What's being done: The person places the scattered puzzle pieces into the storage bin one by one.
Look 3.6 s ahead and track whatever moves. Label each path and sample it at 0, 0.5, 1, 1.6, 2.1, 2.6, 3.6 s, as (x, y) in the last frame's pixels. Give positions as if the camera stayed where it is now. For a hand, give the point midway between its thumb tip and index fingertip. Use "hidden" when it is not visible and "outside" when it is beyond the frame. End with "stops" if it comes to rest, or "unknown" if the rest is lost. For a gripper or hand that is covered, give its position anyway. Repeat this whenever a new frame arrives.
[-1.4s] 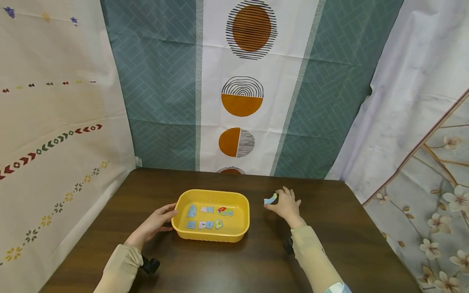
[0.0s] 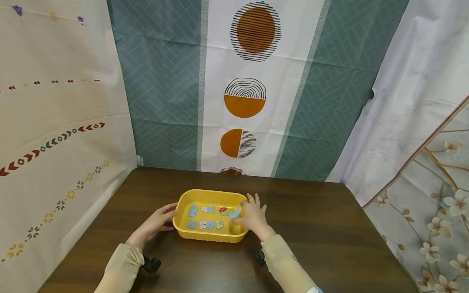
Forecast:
curved blue puzzle piece: (236, 213) (233, 217) (231, 223) (232, 225) stops
right hand: (233, 213) (229, 218) (228, 223) (230, 226) stops

